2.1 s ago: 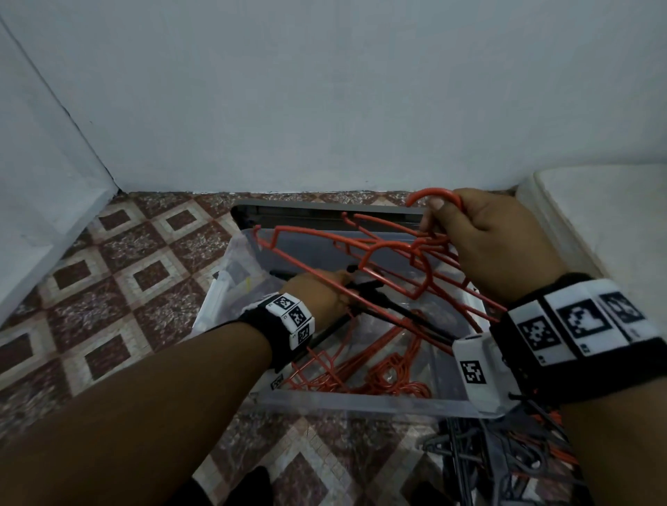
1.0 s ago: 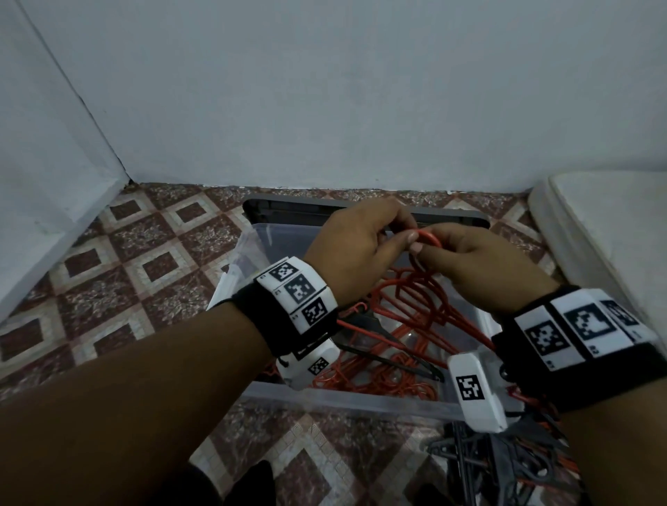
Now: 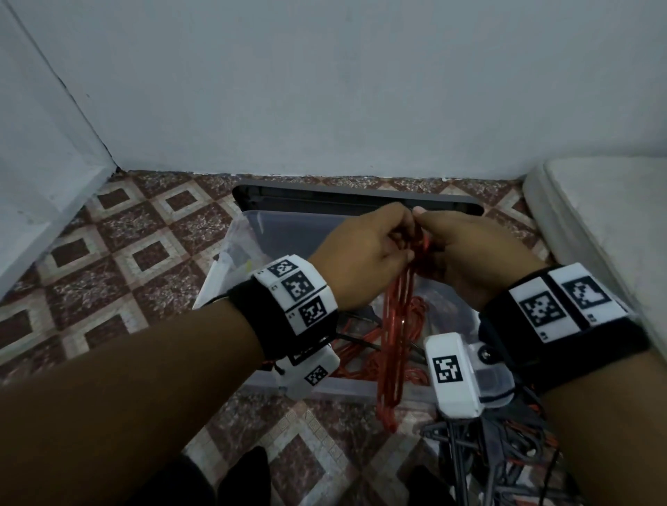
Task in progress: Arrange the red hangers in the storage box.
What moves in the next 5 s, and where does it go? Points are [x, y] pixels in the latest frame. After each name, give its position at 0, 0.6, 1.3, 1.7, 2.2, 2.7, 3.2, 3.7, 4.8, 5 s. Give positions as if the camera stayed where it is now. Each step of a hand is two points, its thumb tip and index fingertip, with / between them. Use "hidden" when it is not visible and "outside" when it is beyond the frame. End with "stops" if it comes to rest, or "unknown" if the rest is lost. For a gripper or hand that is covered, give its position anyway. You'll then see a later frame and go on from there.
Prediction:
bunch of red hangers: [398, 308] [433, 288] [436, 275] [434, 275] [431, 277] [430, 277] [428, 275] [435, 267] [422, 267] [426, 275]
red hanger: [304, 335] [304, 335] [304, 335] [304, 335] [304, 335] [305, 334] [309, 328] [313, 254] [370, 278] hidden
red hanger: hidden hidden hidden hidden hidden hidden hidden [366, 342] [344, 320] [347, 326]
black hanger: [360, 339] [360, 339] [370, 289] [367, 258] [352, 306] stops
left hand: [407, 253]/[410, 240] [301, 299]/[289, 294] [314, 314]/[311, 308] [309, 297]/[300, 299] [331, 314]/[323, 318] [288, 323]/[294, 314] [300, 315]/[309, 307] [300, 234]/[290, 240] [327, 275]/[320, 290] [313, 304]/[305, 308]
right hand: [407, 210]/[397, 225] [449, 225]/[443, 213] [457, 219]/[445, 211] [459, 220]/[445, 211] [452, 226]/[440, 217] [450, 227]/[437, 220] [448, 226]/[434, 218] [453, 224]/[440, 217] [426, 228]/[425, 207] [421, 236]/[419, 221]

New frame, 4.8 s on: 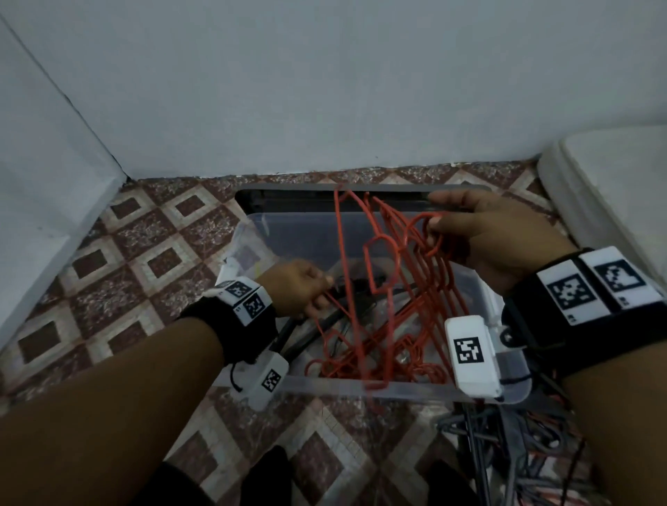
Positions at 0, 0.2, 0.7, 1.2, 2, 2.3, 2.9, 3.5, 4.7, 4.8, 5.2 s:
bunch of red hangers: [425, 266] [430, 274] [430, 266] [436, 266] [441, 267] [442, 268] [431, 264] [436, 275] [405, 267] [392, 266] [378, 276]
red hanger: [349, 323] [354, 327] [356, 330] [337, 286] [273, 255] [335, 256] [335, 286] hidden hidden hidden hidden
red hanger: hidden hidden hidden hidden [350, 351] [350, 351] [350, 351] [350, 351] [344, 279] [347, 275] hidden
left hand: [331, 277]/[324, 292] [320, 305]/[313, 309] [336, 339]/[339, 329] [328, 295]/[324, 290] [290, 269]/[284, 267] [325, 256]/[326, 253] [338, 263]/[328, 262] [332, 335]/[311, 322] [265, 183]/[279, 219] [257, 190]/[274, 225] [257, 207]/[272, 230]
right hand: [428, 225]/[426, 203] [422, 234]/[420, 218] [439, 226]/[429, 216] [445, 221]/[433, 209] [454, 220]/[444, 209] [459, 218]/[448, 208] [441, 185]/[426, 211] [428, 234]/[430, 226] [416, 228]/[409, 215] [407, 227]/[399, 220] [385, 271]/[379, 240]

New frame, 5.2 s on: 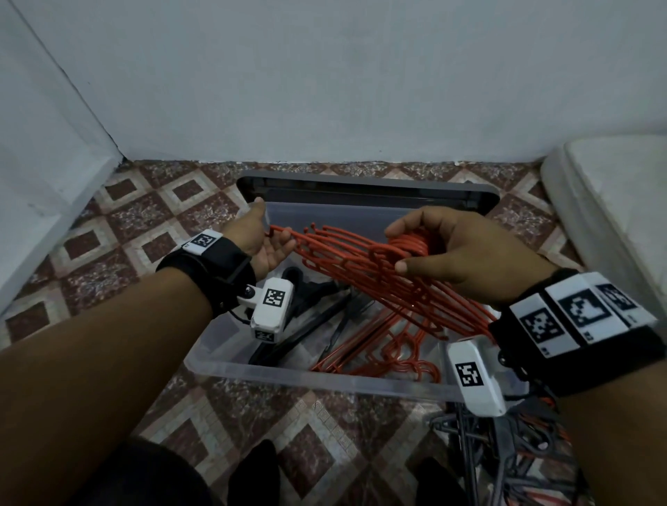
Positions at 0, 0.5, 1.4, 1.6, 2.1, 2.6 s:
bunch of red hangers: [384, 273] [404, 288] [409, 232] [468, 192] [406, 199] [378, 221]
left hand: [261, 196]/[275, 221] [369, 306]/[373, 235] [377, 221]/[377, 187] [389, 196]/[368, 176] [382, 200]/[372, 201] [350, 202]/[348, 204]
right hand: [394, 269]/[389, 237] [408, 255]/[394, 237] [450, 221]/[440, 213] [501, 189]/[485, 189] [430, 206]/[414, 211] [413, 202]/[418, 224]

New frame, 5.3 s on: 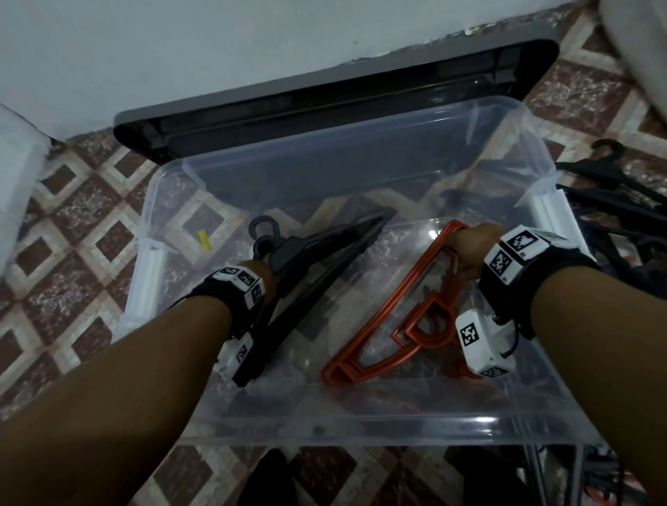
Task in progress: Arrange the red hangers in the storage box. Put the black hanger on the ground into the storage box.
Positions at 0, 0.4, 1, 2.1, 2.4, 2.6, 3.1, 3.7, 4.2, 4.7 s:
small stack of black hangers: hidden hidden [305, 283] [327, 253] stops
right hand: [439, 241]/[442, 243] [446, 242]/[445, 240] [420, 221]/[429, 232] outside outside outside outside outside outside outside

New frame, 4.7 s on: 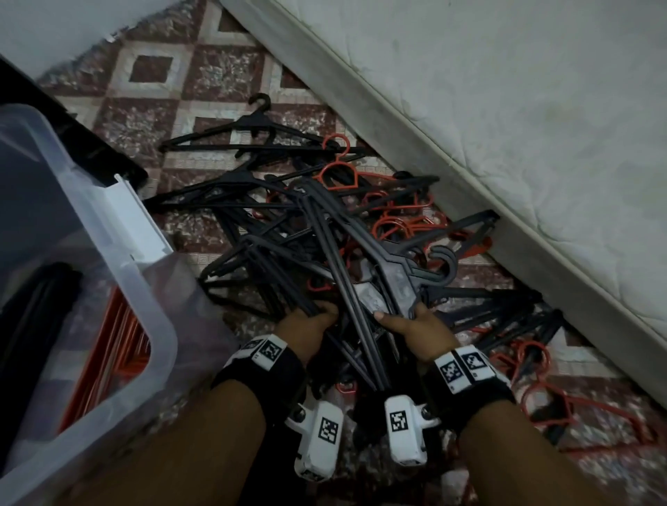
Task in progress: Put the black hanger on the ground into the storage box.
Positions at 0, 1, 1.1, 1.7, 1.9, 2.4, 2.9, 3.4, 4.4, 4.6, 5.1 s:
large bunch of black hangers: [360, 282] [437, 224] [450, 182] hidden hidden outside outside hidden outside outside outside
left hand: [338, 313]/[336, 318] [390, 255]/[382, 286] [406, 232]/[403, 255] unknown
right hand: [376, 312]/[392, 303] [433, 312]/[426, 294] [443, 299]/[432, 286] unknown

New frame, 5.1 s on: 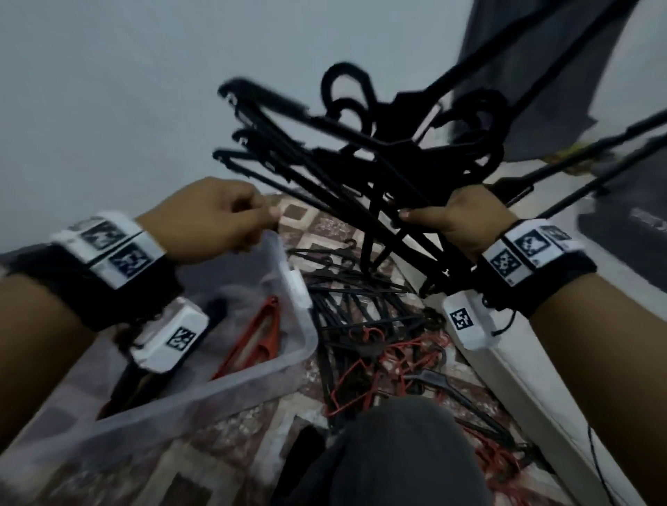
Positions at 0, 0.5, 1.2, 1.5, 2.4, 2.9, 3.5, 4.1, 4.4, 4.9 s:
large bunch of black hangers: [401, 167] [203, 263] [207, 330] [197, 347] [210, 354] [210, 354] [210, 354] [210, 354] [210, 354] hidden
black hanger: hidden hidden [222, 241] [213, 237] [226, 249] [276, 220] [303, 214] [308, 211] [328, 195] [321, 198]
black hanger: hidden hidden hidden hidden [157, 299] [231, 253] [266, 264] [277, 262] [278, 242] [285, 249]
left hand: [280, 208]/[254, 230] [100, 281]/[102, 258] [115, 330]/[130, 324] [95, 321]/[110, 318] [107, 261]/[113, 272] [208, 251]/[196, 241] [217, 242]/[213, 237] [265, 266]/[259, 255] [264, 253]/[258, 242] [265, 255]/[264, 238]
right hand: [396, 212]/[446, 235] [195, 271]/[197, 260] [190, 305]/[190, 286] [184, 307]/[180, 292] [189, 215]/[190, 207] [259, 170]/[255, 166] [289, 156]/[288, 152] [294, 154]/[290, 149] [317, 136]/[317, 135] [316, 142]/[312, 138]

